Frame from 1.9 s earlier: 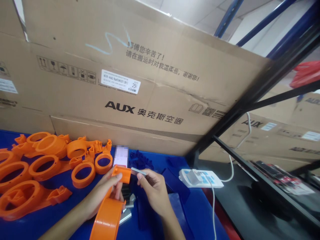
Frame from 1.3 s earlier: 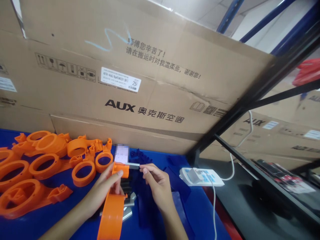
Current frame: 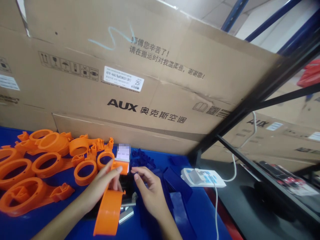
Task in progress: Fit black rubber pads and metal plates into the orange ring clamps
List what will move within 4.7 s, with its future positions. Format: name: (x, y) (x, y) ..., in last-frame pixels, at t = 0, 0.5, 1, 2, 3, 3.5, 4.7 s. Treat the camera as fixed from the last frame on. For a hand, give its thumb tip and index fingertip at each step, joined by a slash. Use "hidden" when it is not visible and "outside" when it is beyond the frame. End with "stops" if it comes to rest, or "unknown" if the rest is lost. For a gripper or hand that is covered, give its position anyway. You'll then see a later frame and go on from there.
black rubber pad: hidden (129, 185) (132, 172) (121, 166) stops
left hand: (122, 166)/(120, 173) (114, 160)/(112, 180) (124, 169)/(124, 161) (121, 165)/(119, 173) stops
right hand: (135, 175)/(131, 169) (130, 188)/(125, 182) (137, 177)/(134, 169) (145, 174)/(143, 169) (145, 169)/(142, 169) (141, 174)/(138, 169) (138, 177)/(135, 175)

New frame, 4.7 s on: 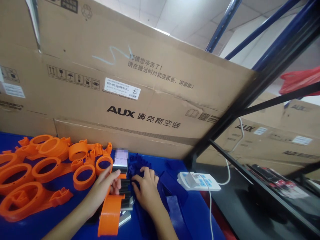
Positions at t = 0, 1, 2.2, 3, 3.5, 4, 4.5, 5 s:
small blue plastic clip: (139, 173) (136, 172) (132, 178) (135, 174) (130, 181) (129, 183) (128, 182) (129, 178)
left hand: (120, 170)/(117, 176) (122, 173)/(123, 188) (117, 169)/(117, 194) (120, 170)/(119, 177) (122, 172)/(124, 166) (124, 175)/(124, 169) (122, 172)/(124, 168) (120, 172)/(121, 169)
right hand: (136, 181)/(132, 179) (135, 176)/(139, 164) (130, 182)/(129, 164) (139, 172)/(137, 161) (132, 176)/(130, 167) (133, 174)/(129, 169) (131, 182)/(128, 166) (132, 183)/(127, 170)

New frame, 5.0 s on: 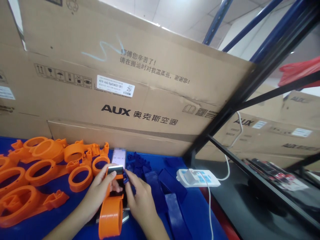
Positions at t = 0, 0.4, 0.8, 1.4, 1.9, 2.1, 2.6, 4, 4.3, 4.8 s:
orange ring clamp: (111, 205) (112, 206) (111, 207) (110, 207) (112, 207) (112, 208) (111, 209) (113, 216) (113, 216) (112, 213)
black rubber pad: (115, 171) (115, 173) (115, 173) (114, 174) (115, 175) (115, 175) (115, 176) (125, 179) (125, 180) hidden
small blue plastic clip: (126, 178) (124, 175) (124, 177) (123, 178) (124, 178) (125, 178) (124, 180) (129, 185) (129, 186) (123, 182)
left hand: (117, 171)/(118, 169) (120, 175)/(120, 166) (119, 177)/(120, 167) (120, 176)/(121, 167) (121, 177)/(122, 171) (122, 177)/(123, 172) (121, 178)/(123, 171) (126, 190)/(128, 171) (125, 192)/(129, 170) (124, 184)/(126, 167)
right hand: (129, 183)/(124, 169) (128, 182)/(124, 176) (127, 182)/(126, 184) (126, 184)/(126, 183) (128, 183)/(126, 184) (128, 184)/(127, 186) (127, 185)/(124, 182) (125, 185)/(126, 178) (124, 188)/(126, 180) (129, 176)/(123, 174)

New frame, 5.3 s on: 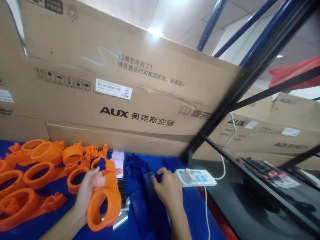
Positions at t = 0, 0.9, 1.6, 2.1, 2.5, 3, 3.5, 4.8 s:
orange ring clamp: (106, 199) (112, 209) (107, 200) (114, 204) (115, 200) (105, 182) (103, 181) (101, 227)
small blue plastic clip: (101, 165) hidden (99, 166) (107, 175) (106, 175) hidden hidden (111, 176)
blue plastic cover: (151, 185) (131, 199) (120, 183) (126, 183) (123, 182) (120, 192) (119, 194) (119, 208)
left hand: (103, 167)/(115, 165) (117, 173)/(124, 169) (103, 165)/(115, 159) (110, 171)/(110, 161) (111, 174)/(109, 159) (111, 178)/(110, 160) unknown
right hand: (156, 174)/(158, 174) (132, 174)/(133, 181) (114, 194)/(119, 172) (122, 186)/(125, 170) (121, 186)/(123, 172) (115, 202)/(120, 180) (115, 202)/(118, 186) (129, 186)/(124, 180)

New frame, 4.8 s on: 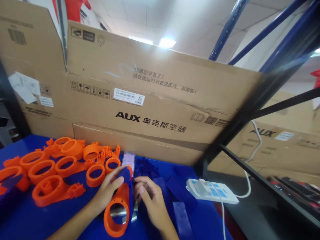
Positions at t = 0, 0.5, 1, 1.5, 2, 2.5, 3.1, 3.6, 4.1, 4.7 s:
orange ring clamp: (118, 208) (58, 237) outside (45, 205) stops
small blue plastic clip: (124, 175) (72, 186) (7, 200) hidden hidden hidden hidden hidden hidden hidden
blue plastic cover: (131, 199) (67, 221) outside (10, 238) (22, 233) (36, 226) (36, 226) hidden hidden hidden
orange ring clamp: (55, 191) (55, 191) (55, 191) (55, 191) (68, 188) (73, 179) (123, 188) (131, 186) (114, 200) (112, 187)
right hand: (140, 185)/(135, 180) (139, 188)/(133, 190) (141, 187)/(136, 189) (140, 190)/(134, 192) (141, 189)/(135, 191) (140, 189)/(135, 190) (131, 196)/(132, 179) (128, 191)/(123, 188) (110, 212)/(104, 213) (137, 192)/(133, 187)

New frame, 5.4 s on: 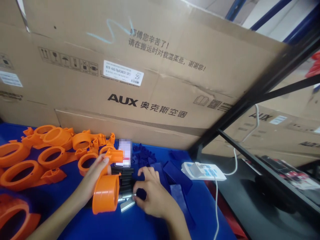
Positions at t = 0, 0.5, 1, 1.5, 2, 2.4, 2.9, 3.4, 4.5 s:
orange ring clamp: (107, 185) (111, 192) (117, 200) (116, 199) (115, 199) (118, 202) (120, 198) (118, 199) (110, 196)
silver metal plate: (129, 195) (137, 176) (143, 165) (141, 166) (140, 168) (136, 169) (134, 165) (128, 164) (121, 159)
left hand: (109, 158)/(106, 167) (113, 164)/(114, 166) (119, 172)/(122, 167) (119, 169)/(124, 166) (119, 169)/(123, 166) (122, 175)/(125, 167) (120, 172)/(123, 164) (123, 173)/(127, 166) (115, 164)/(118, 162)
right hand: (137, 197)/(135, 194) (144, 177)/(143, 181) (147, 166)/(145, 168) (145, 168)/(143, 169) (145, 169)/(143, 172) (139, 171)/(139, 178) (145, 167)/(140, 170) (136, 174)/(129, 170) (140, 174)/(140, 165)

